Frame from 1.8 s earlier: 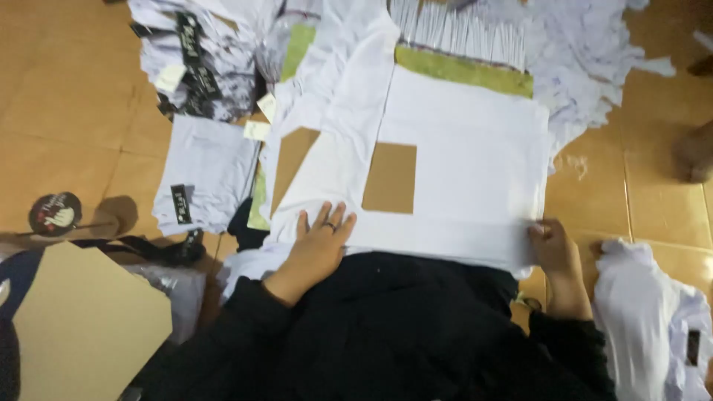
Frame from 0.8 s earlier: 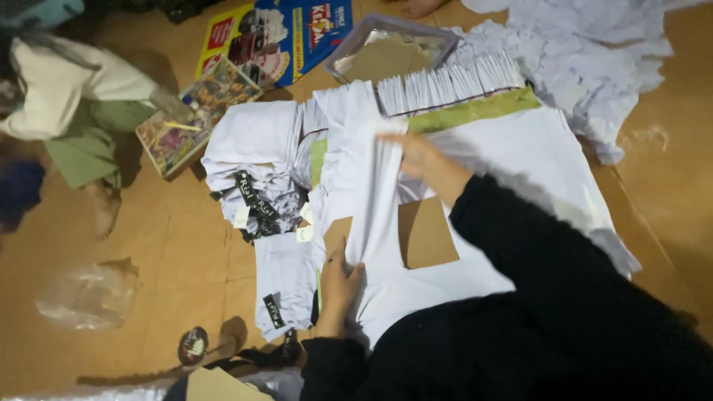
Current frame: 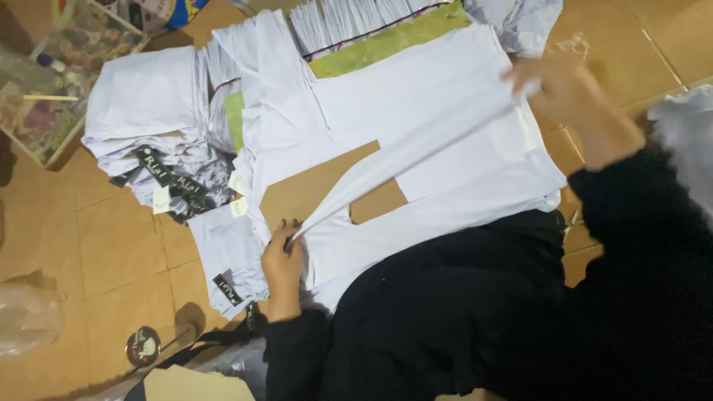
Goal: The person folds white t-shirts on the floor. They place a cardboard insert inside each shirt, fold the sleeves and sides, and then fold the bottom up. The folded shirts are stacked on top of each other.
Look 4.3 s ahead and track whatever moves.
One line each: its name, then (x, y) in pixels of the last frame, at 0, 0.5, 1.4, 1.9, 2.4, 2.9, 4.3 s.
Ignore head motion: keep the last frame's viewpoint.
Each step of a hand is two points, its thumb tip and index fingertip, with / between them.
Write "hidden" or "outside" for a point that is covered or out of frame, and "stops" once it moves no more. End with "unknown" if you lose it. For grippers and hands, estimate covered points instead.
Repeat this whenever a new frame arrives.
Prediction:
white long-sleeved shirt: (407, 162) (406, 167) (396, 160) (382, 166) (386, 163) (386, 200) (374, 203)
left hand: (294, 240)/(299, 230) (311, 245)/(307, 249) (294, 213)/(289, 211) (265, 148)/(259, 156) (266, 133)/(265, 141) (289, 229)/(293, 229) (289, 235)/(293, 236)
right hand: (537, 90)/(512, 91) (419, 187)/(406, 170) (429, 147)/(424, 121) (360, 167)/(358, 155) (364, 163)/(354, 149) (389, 148)/(374, 139) (345, 143)/(345, 142)

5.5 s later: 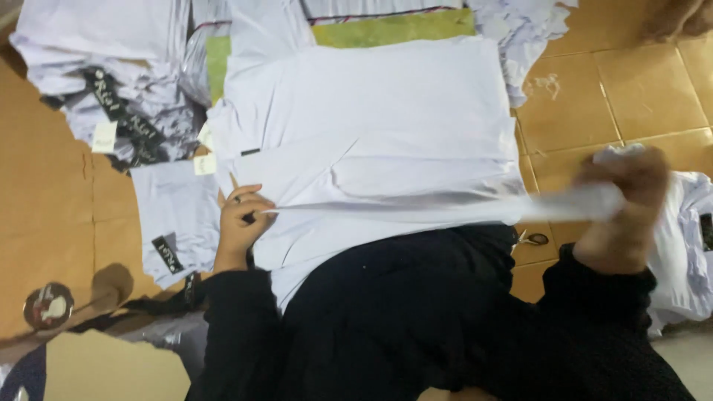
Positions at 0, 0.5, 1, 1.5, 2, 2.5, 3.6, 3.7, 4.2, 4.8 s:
white long-sleeved shirt: (373, 189) (383, 182) (383, 181) (377, 188) (374, 187) (385, 184) (388, 177) (387, 178) (379, 194) (324, 197)
left hand: (272, 213)/(272, 213) (269, 192)/(271, 183) (261, 177)/(240, 153) (260, 177)/(242, 154) (295, 185)/(275, 150) (364, 196)/(342, 153) (354, 198)/(335, 157) (354, 198)/(335, 157) (360, 194)/(339, 152) (287, 180)/(286, 174)
right hand: (614, 168)/(629, 171) (555, 98)/(562, 118) unknown

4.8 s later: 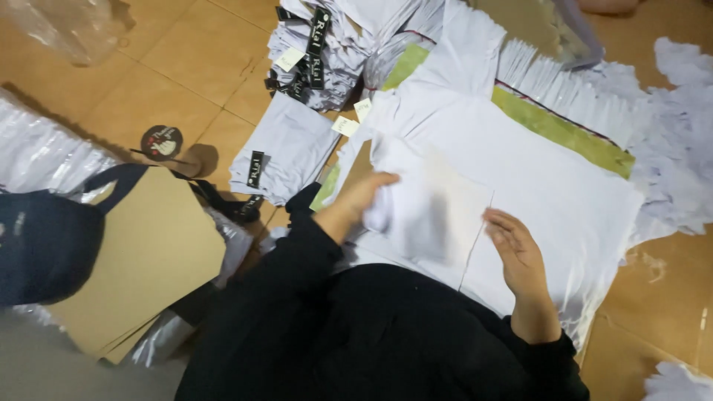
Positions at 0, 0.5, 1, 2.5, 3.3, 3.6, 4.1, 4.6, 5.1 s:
white long-sleeved shirt: (418, 212) (419, 214) (411, 212) (439, 212) (279, 136) (296, 146) (286, 147) (288, 154) (288, 154)
left hand: (403, 178)/(399, 174) (396, 183)/(394, 147) (394, 175)/(391, 144) (381, 192)/(389, 189) (250, 162)/(246, 161) (278, 166)/(272, 169) (265, 175)/(255, 176) (302, 151)/(304, 136) (367, 139)/(366, 138)
right hand: (495, 235)/(489, 216) (427, 244)/(434, 213) (441, 240)/(465, 207) (508, 245)/(515, 225) (504, 215)/(474, 204) (502, 218)/(473, 206) (494, 218)/(468, 207) (495, 225)/(471, 212) (492, 214)/(468, 204)

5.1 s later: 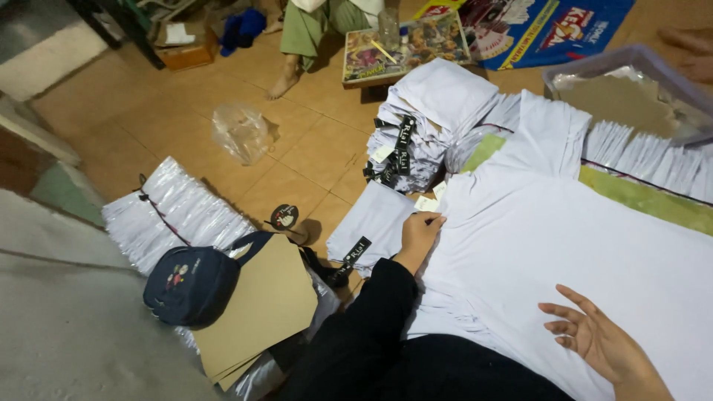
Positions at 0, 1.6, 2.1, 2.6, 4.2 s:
brown cardboard insert: (262, 306) (262, 306) (262, 306) (262, 306) (250, 292)
left hand: (443, 218)/(442, 218) (449, 259)/(439, 225) (447, 258)/(437, 224) (339, 256)/(315, 235) (287, 271)/(282, 278)

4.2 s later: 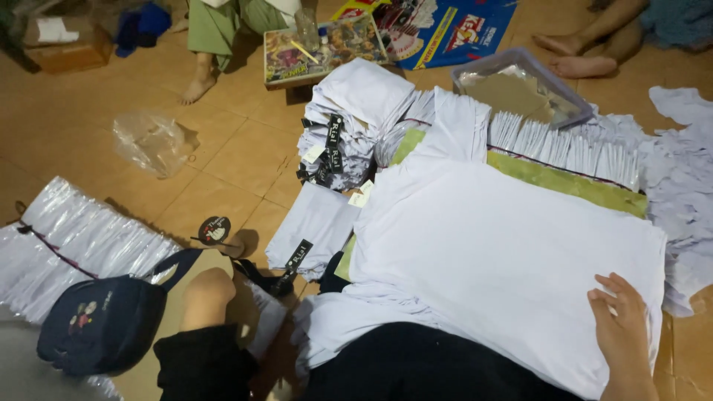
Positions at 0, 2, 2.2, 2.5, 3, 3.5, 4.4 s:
white long-sleeved shirt: (501, 262) (501, 262) (501, 262) (501, 262) (501, 262) (501, 262) (499, 243)
brown cardboard insert: (184, 312) hidden hidden hidden (416, 223) (437, 255) (429, 213)
right hand: (593, 290)/(592, 280) (544, 288)/(540, 275) (544, 290)/(541, 277) (543, 290)/(540, 276) (500, 292)/(538, 247) (549, 301)/(546, 293) (466, 270)/(447, 257)

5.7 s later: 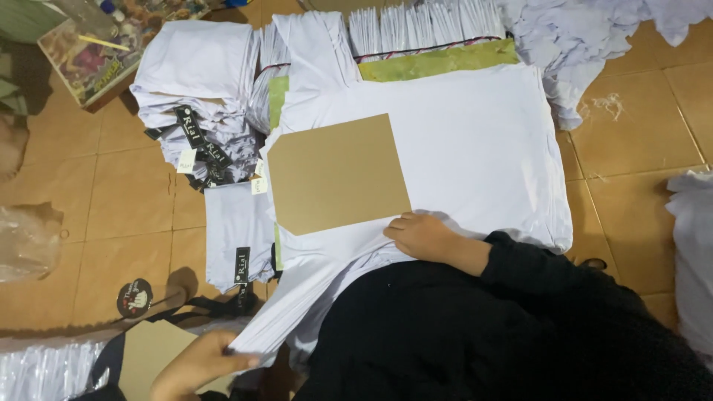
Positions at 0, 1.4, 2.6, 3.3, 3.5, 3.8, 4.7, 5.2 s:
left hand: (259, 361)/(264, 346) (345, 235)/(353, 205) (349, 244)/(365, 216) (354, 222)/(328, 188) (350, 221)/(320, 185) (330, 219)/(316, 189) (310, 241)/(325, 234) (374, 243)/(368, 212)
right hand: (397, 238)/(394, 237) (554, 154)/(554, 157) (562, 169)/(563, 170) (393, 197)/(379, 194) (351, 170)/(342, 168) (386, 72)/(380, 67) (565, 182)/(551, 190) (432, 217)/(422, 190)

